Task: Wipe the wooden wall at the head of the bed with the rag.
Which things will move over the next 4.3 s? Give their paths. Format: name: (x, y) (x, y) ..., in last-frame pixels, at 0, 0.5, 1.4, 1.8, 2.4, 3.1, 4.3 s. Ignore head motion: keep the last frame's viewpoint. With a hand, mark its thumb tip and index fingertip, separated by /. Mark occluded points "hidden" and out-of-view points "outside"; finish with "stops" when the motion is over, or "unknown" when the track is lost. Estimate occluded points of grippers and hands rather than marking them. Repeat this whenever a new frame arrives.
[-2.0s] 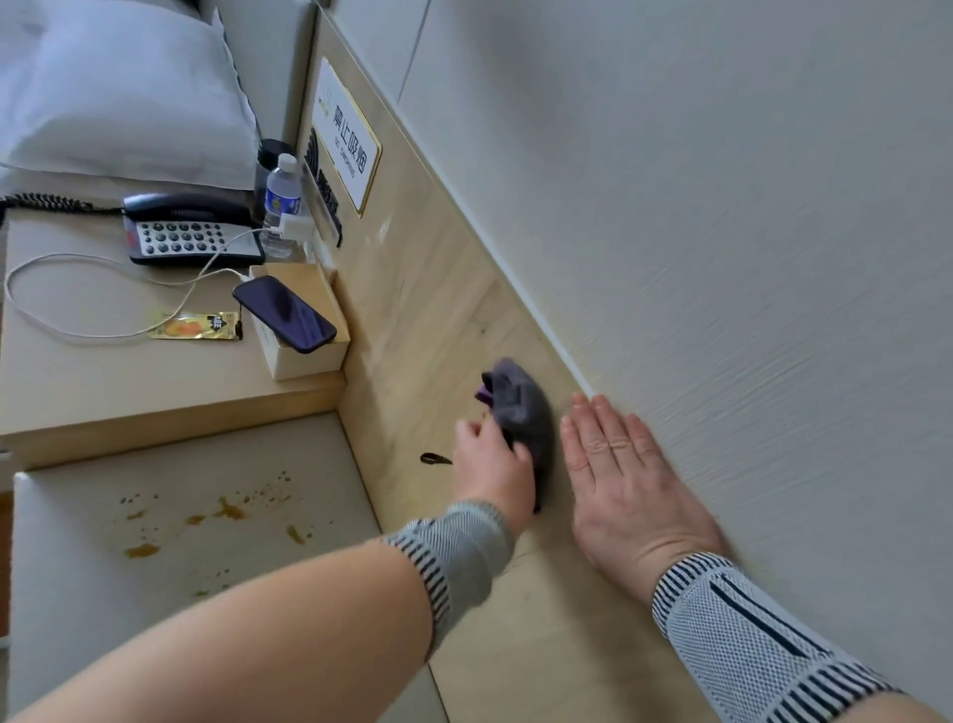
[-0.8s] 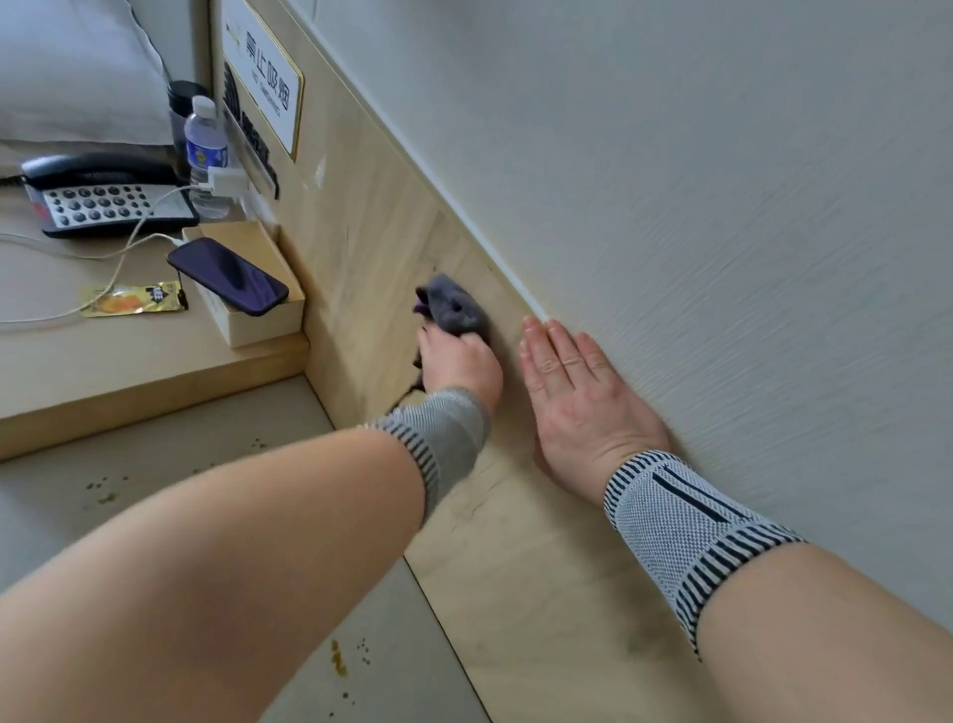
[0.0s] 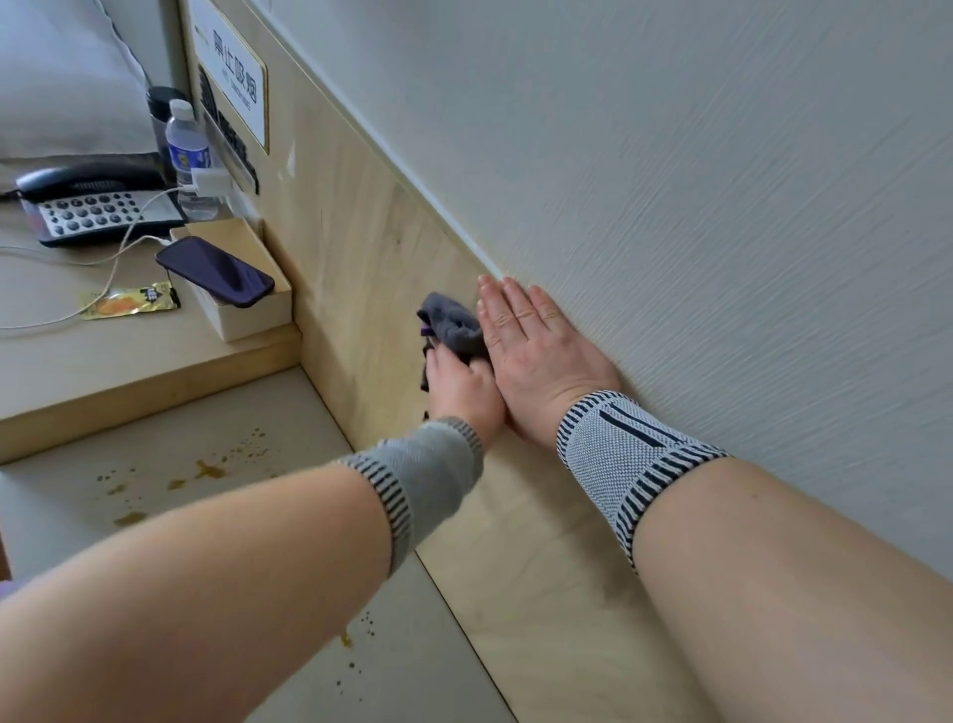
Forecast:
gray and purple rag: (451, 326) (441, 309) (414, 294) (397, 262) (407, 269) (361, 209) (380, 245)
left hand: (477, 356)/(461, 339) (457, 340)/(439, 313) (432, 323)/(406, 300) (417, 287)/(393, 271) (421, 298)/(402, 278) (376, 237)/(354, 226) (395, 263)/(363, 251)
right hand: (487, 338)/(480, 274) (498, 337)/(479, 273) (435, 274)/(434, 208) (445, 272)/(434, 212) (439, 272)/(434, 212) (424, 251)/(412, 191) (430, 269)/(418, 211)

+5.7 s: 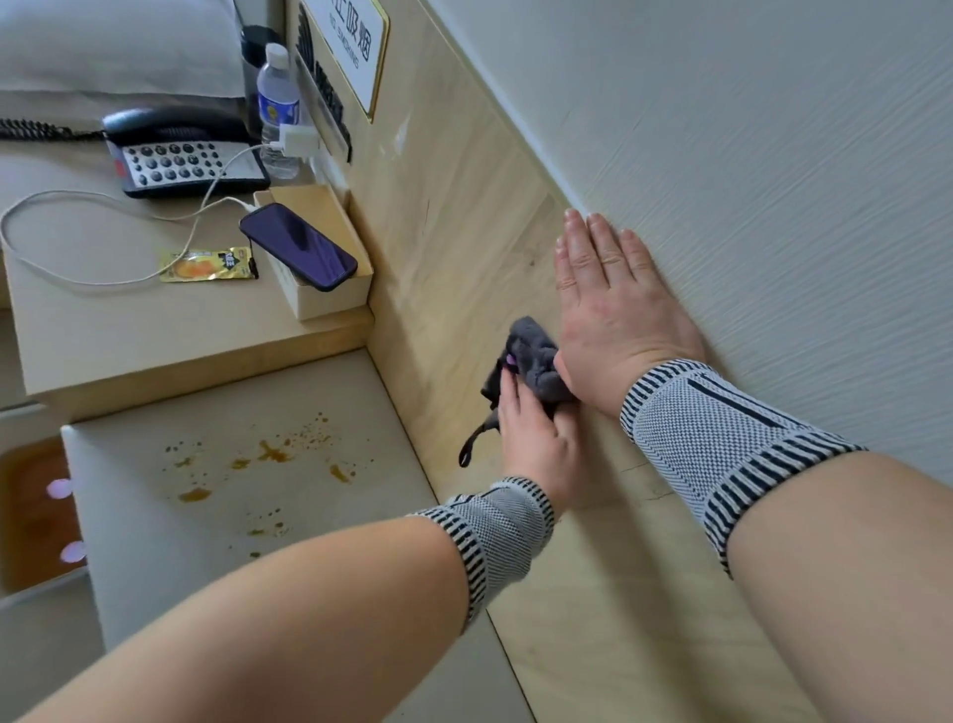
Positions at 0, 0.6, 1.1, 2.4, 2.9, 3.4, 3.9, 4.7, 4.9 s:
gray and purple rag: (530, 362) (501, 387) (481, 373) (456, 312) (444, 358) (471, 405) (452, 420) (445, 465) (416, 410)
left hand: (557, 404)/(519, 358) (521, 407)/(490, 385) (505, 386)/(477, 367) (472, 333)/(451, 309) (424, 327)/(457, 334) (408, 429)/(407, 408) (351, 495)/(361, 440) stops
right hand: (554, 304)/(565, 213) (558, 307)/(563, 215) (553, 315)/(562, 216) (482, 301)/(494, 267) (453, 363)/(445, 319) (440, 440)/(438, 418) (423, 444)/(407, 430) (423, 495)/(411, 489) (397, 435)/(399, 432)

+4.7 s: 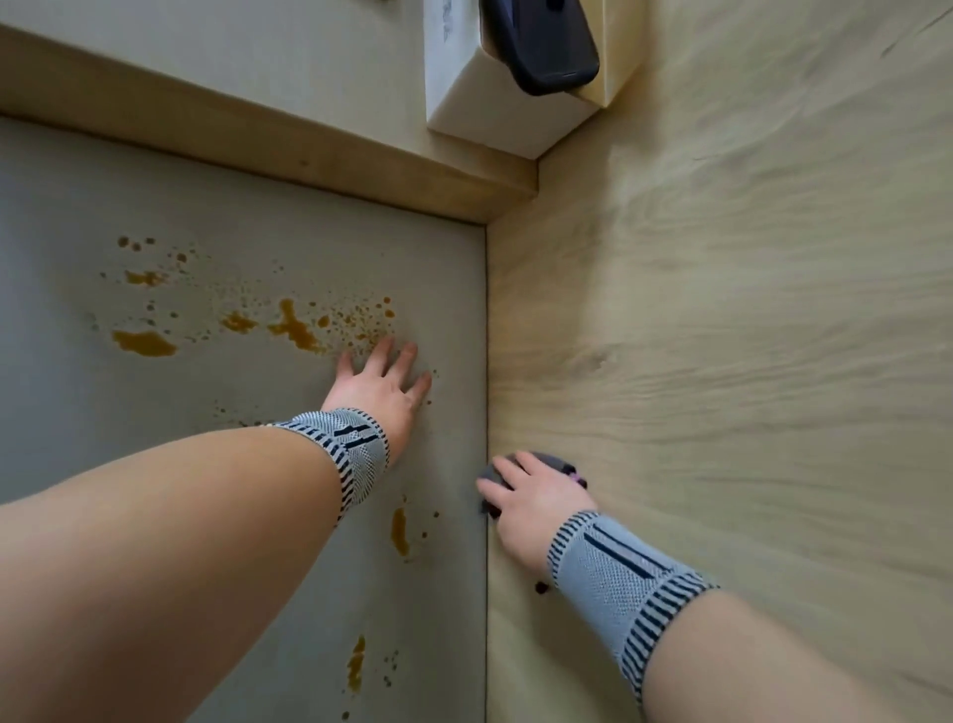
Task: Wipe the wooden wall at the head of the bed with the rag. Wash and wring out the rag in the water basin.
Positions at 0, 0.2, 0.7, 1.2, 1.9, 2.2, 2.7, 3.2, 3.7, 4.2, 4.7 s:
gray and purple rag: (539, 474) (534, 371) (530, 399) (514, 248) (746, 143) outside (692, 629) (526, 384) (514, 340) outside hidden
left hand: (388, 437)/(425, 363) (384, 439)/(425, 363) (392, 419)/(426, 361) (407, 335)/(425, 269) (608, 275)/(632, 147) (764, 384)/(915, 235) (448, 528)/(540, 449) (383, 377)/(425, 316) (399, 363)/(422, 320) (390, 569)/(412, 488) unknown
right hand: (492, 506)/(469, 475) (492, 395)/(487, 385) (478, 434)/(477, 429) (485, 270)/(481, 228) (682, 191)/(680, 118) (947, 336)/outside (653, 685)/(629, 590) (495, 395)/(493, 358) (488, 365)/(494, 339) outside unknown

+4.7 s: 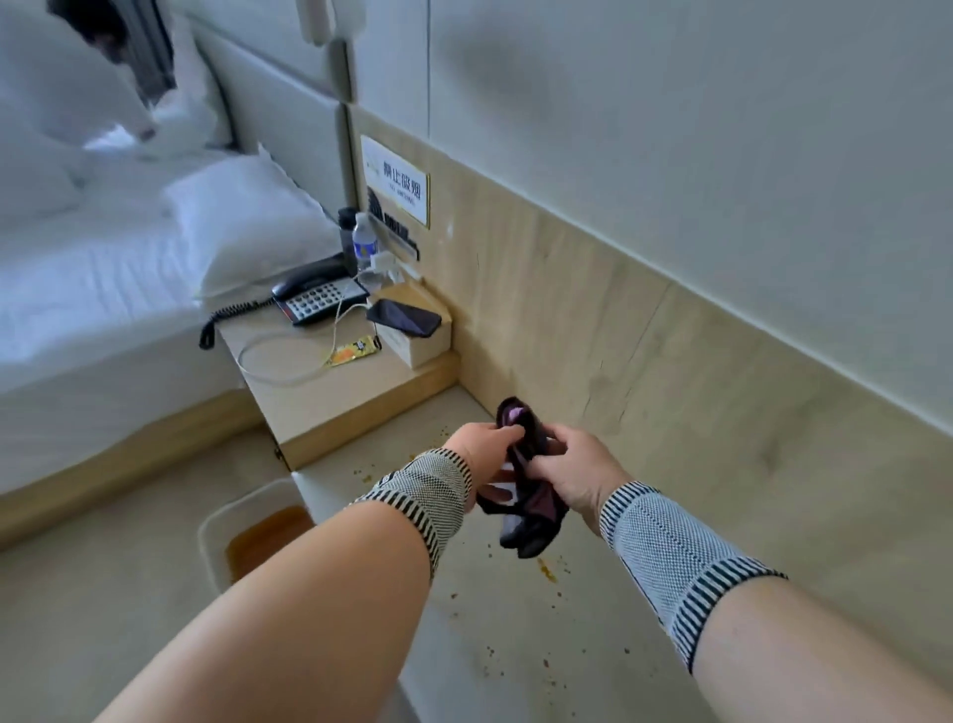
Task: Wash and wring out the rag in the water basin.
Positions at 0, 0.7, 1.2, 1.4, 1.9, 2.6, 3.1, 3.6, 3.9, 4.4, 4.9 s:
gray and purple rag: (526, 480) (169, 568) (195, 541) (191, 501) (185, 454) (250, 551) (283, 568) (286, 542) (293, 554) (281, 540) (285, 561)
left hand: (525, 431)/(528, 444) (192, 484)/(189, 499) (173, 437)/(202, 441) (173, 413)/(194, 420) (178, 415)/(184, 424) (244, 522)/(258, 519) (290, 544)/(303, 535) (311, 535)/(303, 551) (301, 538)/(297, 541) (305, 532)/(300, 548) (302, 540)/(299, 545)
right hand: (518, 470)/(515, 439) (222, 487)/(222, 521) (240, 540)/(243, 531) (255, 512)/(238, 519) (217, 486)/(231, 473) (256, 575)/(272, 568) (286, 593)/(314, 574) (306, 527)/(293, 533) (297, 560)/(310, 562) (301, 520)/(287, 527) (294, 563)/(294, 563)

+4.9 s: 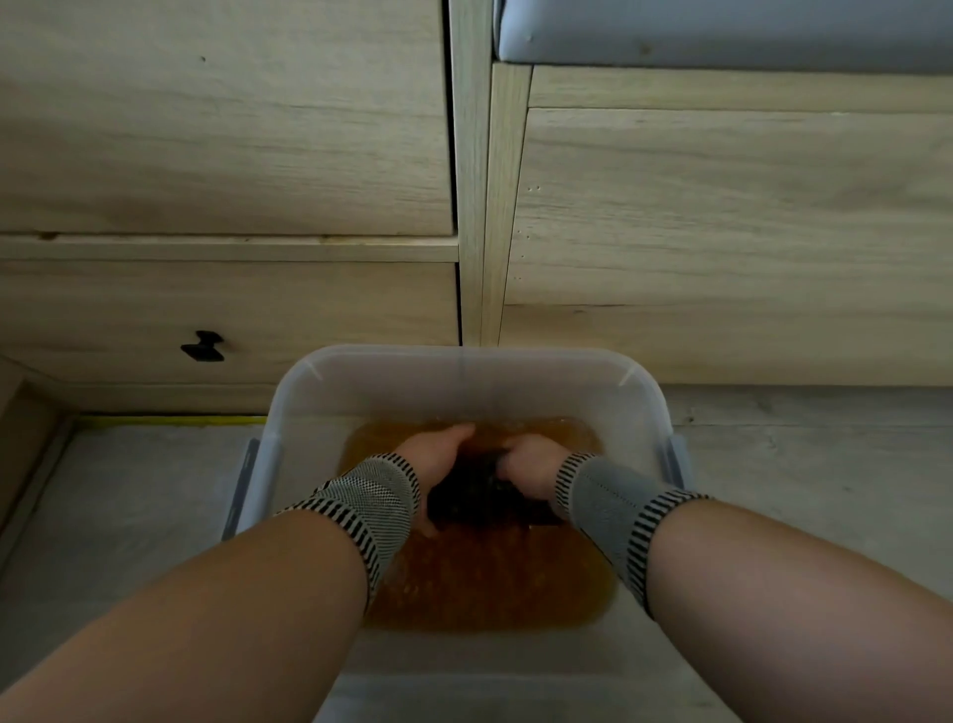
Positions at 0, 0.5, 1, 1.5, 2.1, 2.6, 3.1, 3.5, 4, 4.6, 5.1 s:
gray and purple rag: (479, 490) (466, 482) (453, 458) (460, 493) (452, 493) (464, 474) (464, 479) (454, 457) (463, 503) (462, 482) (474, 483)
left hand: (474, 423)/(458, 451) (468, 431)/(462, 462) (461, 402)/(472, 436) (437, 440)/(433, 460) (462, 415)/(471, 447) (463, 411)/(469, 461) (456, 425)/(443, 455) (466, 405)/(475, 438) (434, 437)/(428, 460) (443, 420)/(459, 444) (455, 416)/(436, 448)
right hand: (501, 472)/(490, 478) (472, 416)/(490, 449) (429, 410)/(426, 422) (505, 522)/(510, 477) (451, 396)/(462, 446) (461, 430)/(451, 435) (482, 469)/(503, 464) (438, 405)/(433, 421) (509, 517)/(510, 488) (441, 393)/(451, 449) (482, 446)/(467, 451)

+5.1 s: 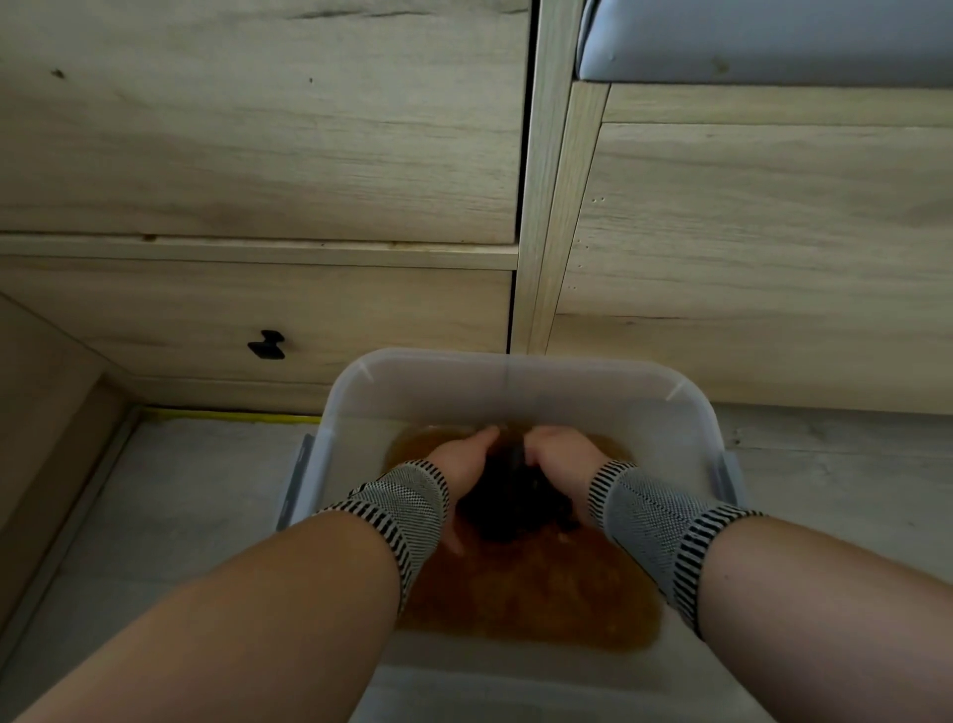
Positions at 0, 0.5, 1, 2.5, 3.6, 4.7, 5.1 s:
gray and purple rag: (514, 492) (499, 479) (500, 485) (483, 482) (505, 483) (496, 427) (501, 472)
left hand: (498, 424)/(476, 455) (481, 423)/(471, 456) (490, 410)/(496, 462) (528, 453)/(535, 498) (563, 465)/(563, 500) (518, 422)/(511, 433) (556, 448)/(555, 497)
right hand: (524, 455)/(508, 459) (505, 432)/(531, 444) (507, 506)/(483, 492) (524, 487)/(500, 416) (556, 490)/(529, 412) (543, 447)/(535, 356) (545, 484)/(509, 382)

